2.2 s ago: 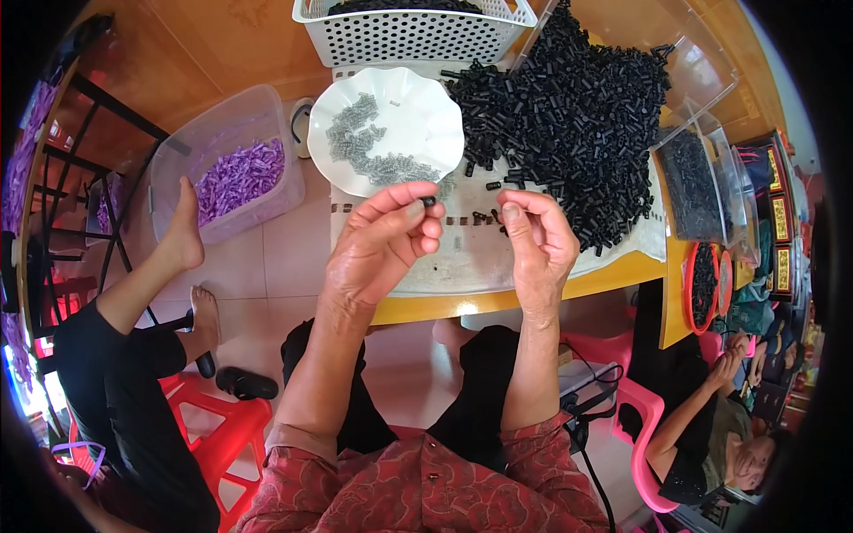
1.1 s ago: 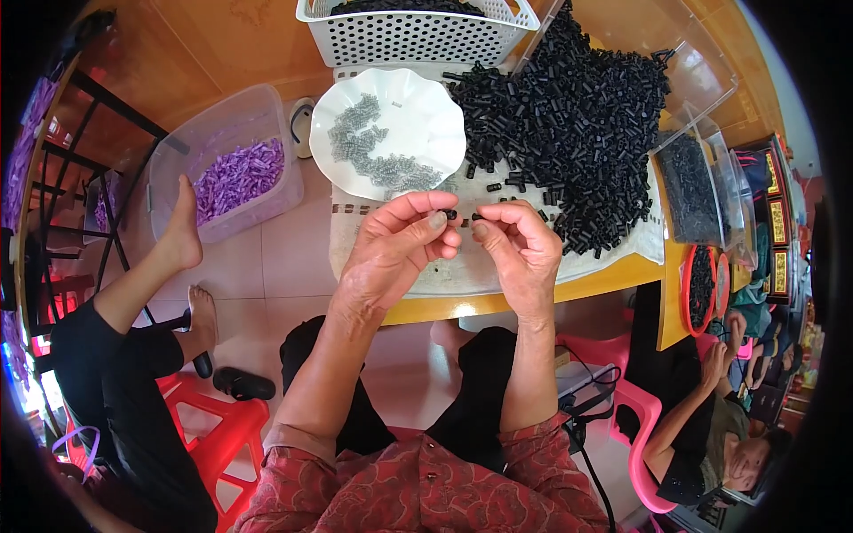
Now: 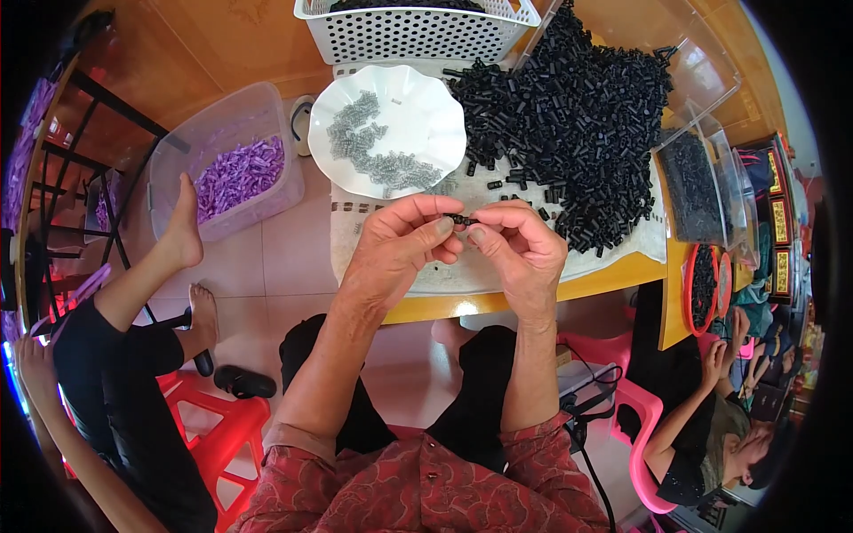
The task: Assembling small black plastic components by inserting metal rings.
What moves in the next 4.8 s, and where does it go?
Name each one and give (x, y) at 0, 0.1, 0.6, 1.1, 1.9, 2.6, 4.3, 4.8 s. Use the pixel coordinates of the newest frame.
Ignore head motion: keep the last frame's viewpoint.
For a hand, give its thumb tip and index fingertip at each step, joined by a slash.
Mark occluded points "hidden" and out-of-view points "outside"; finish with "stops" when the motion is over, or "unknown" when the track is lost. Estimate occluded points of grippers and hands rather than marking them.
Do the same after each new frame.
right hand: (476, 230)/(479, 216) (477, 230)/(480, 216) (473, 232)/(477, 222) (473, 230)/(478, 224) (470, 235)/(476, 230) (465, 246)/(479, 235) (464, 231)/(476, 226) (458, 244)/(471, 234)

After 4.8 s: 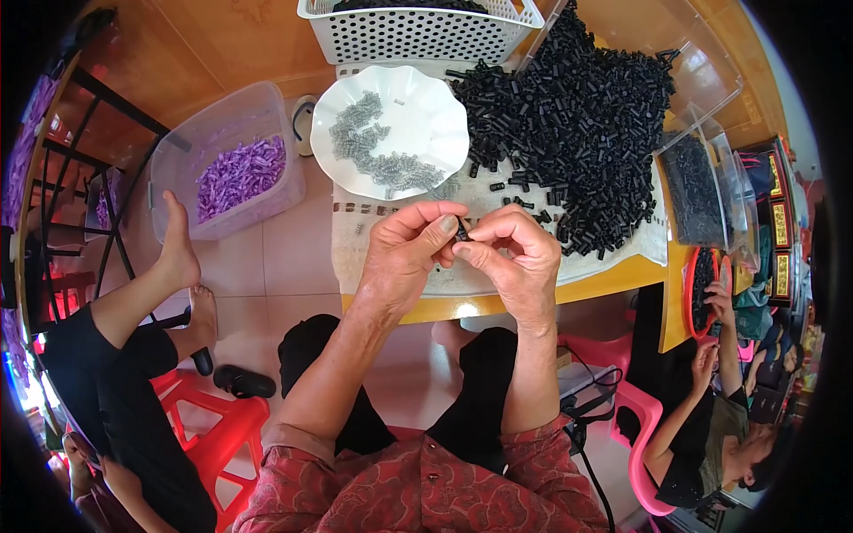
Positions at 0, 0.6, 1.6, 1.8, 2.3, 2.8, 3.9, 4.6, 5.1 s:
black plastic sleeve: (461, 229) (462, 222) (459, 224) (457, 221) (454, 221) (453, 225) (468, 232) (452, 216) (428, 128)
small black plastic insert: (464, 237) (467, 227) (464, 229) (463, 228) (461, 229) (458, 235) (468, 240) (453, 219) (430, 131)
left hand: (447, 218)/(460, 208) (450, 221)/(457, 207) (447, 218)/(456, 206) (446, 217)/(454, 203) (437, 214)/(451, 201) (441, 216)/(455, 202) (463, 264)/(469, 209) (452, 228)/(454, 190) (427, 125)/(424, 106)
right hand: (460, 245)/(473, 236) (462, 235)/(471, 235) (461, 233)/(469, 230) (462, 234)/(468, 228) (457, 236)/(468, 230) (451, 239)/(470, 210) (458, 252)/(479, 221) (451, 243)/(465, 204) (519, 205)/(524, 195)

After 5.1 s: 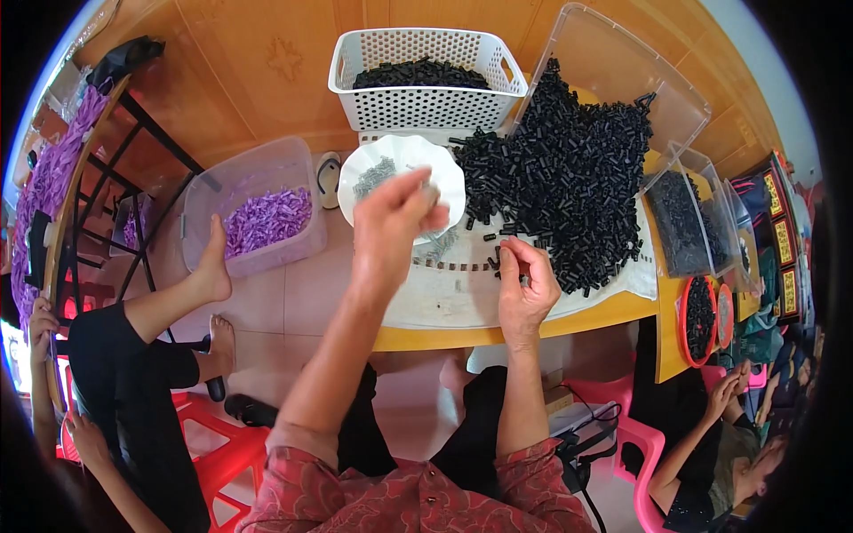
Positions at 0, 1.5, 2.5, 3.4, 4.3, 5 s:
black plastic sleeve: hidden hidden hidden hidden (495, 251) (470, 265)
left hand: (428, 185)/(427, 170) (409, 272)/(415, 256) (422, 269)/(422, 261) (440, 272)/(443, 263) (446, 276)/(449, 268) (443, 268)/(450, 258)
right hand: (507, 250)/(510, 241) (477, 273)/(463, 262) (546, 256)/(544, 244) (523, 271)/(526, 265) (499, 259)/(504, 253) (474, 272)/(480, 258)

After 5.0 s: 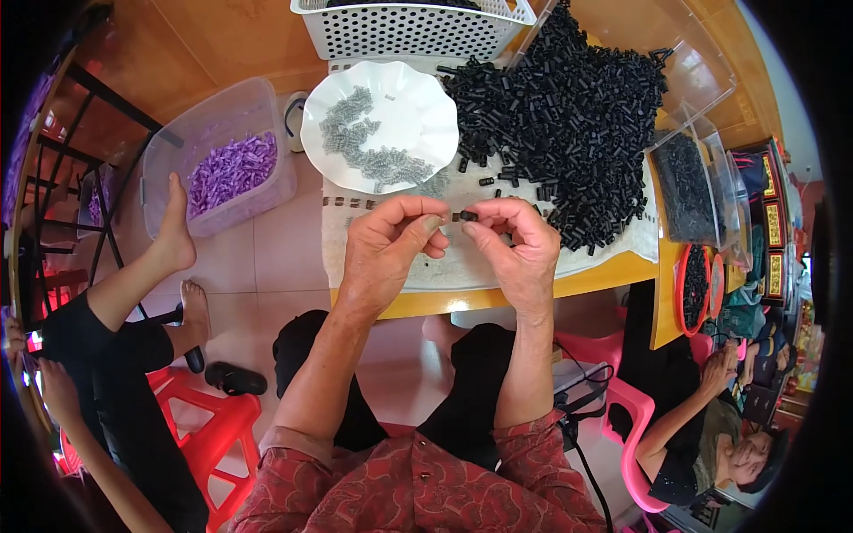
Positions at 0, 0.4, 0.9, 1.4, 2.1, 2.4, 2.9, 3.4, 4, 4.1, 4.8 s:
black plastic sleeve: (467, 216) (457, 221) (458, 215) (454, 216) (448, 224) (450, 227) (438, 222) (436, 213) (437, 214) (439, 216) (451, 222)
right hand: (471, 225)/(479, 208) (459, 236)/(464, 215) (462, 229)/(466, 201) (460, 227)/(456, 205) (460, 232)/(453, 219) (461, 234)/(455, 223) (445, 240)/(442, 225) (445, 225)/(449, 210) (532, 203)/(536, 197) (523, 204)/(529, 198) (496, 199)/(507, 195)

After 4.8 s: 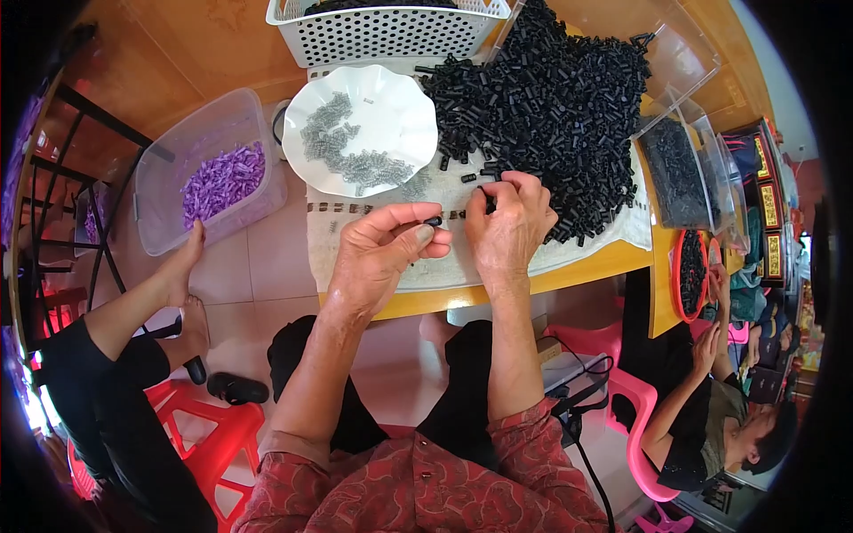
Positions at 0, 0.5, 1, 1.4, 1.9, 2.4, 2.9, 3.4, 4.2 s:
small black plastic insert: hidden (452, 205) (439, 215) (436, 218) (435, 221) (437, 222) (436, 220) (433, 218) (435, 226)
left hand: (425, 229)/(435, 207) (413, 220)/(429, 207) (411, 217)/(425, 205) (414, 219)/(428, 206) stops
right hand: (481, 195)/(491, 191) (456, 214)/(458, 199) (443, 227)/(447, 213) (442, 227)/(445, 215) (442, 228)/(442, 217) (442, 229)/(444, 226) (441, 228)/(441, 217) (442, 223)/(439, 214) (441, 230)/(442, 227)

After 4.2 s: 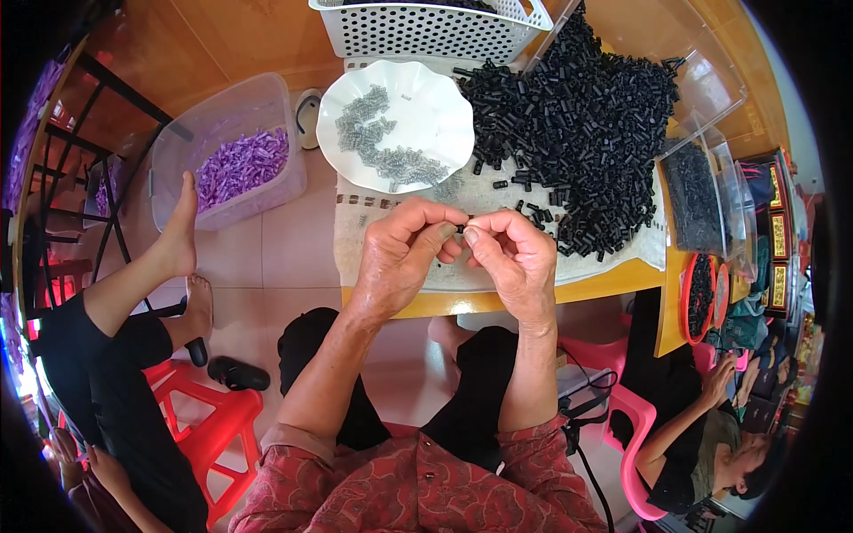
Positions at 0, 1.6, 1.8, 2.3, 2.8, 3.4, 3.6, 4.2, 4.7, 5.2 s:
black plastic sleeve: (460, 228) (454, 227) (454, 225) (454, 226) (463, 220) (460, 224) (461, 223) (455, 224) (454, 146) hidden
small black plastic insert: (465, 229) (458, 234) (458, 232) (456, 233) (466, 226) (463, 230) (463, 228) (457, 227) (456, 149) hidden
left hand: (445, 226)/(461, 222) (442, 218)/(446, 191) (442, 215)/(436, 180) (442, 214)/(437, 182) (466, 245)/(462, 194) (463, 249)/(463, 204) (461, 248)/(463, 201) (445, 222)/(451, 190) (438, 125)/(446, 120) (451, 83)/(447, 77)
right hand: (472, 234)/(472, 230) (452, 242)/(456, 206) (451, 241)/(455, 207) (450, 242)/(456, 209) (461, 235)/(471, 213) (462, 236)/(469, 216) (462, 233)/(468, 215) (455, 238)/(462, 198) (512, 206)/(516, 193) (536, 202)/(539, 192)

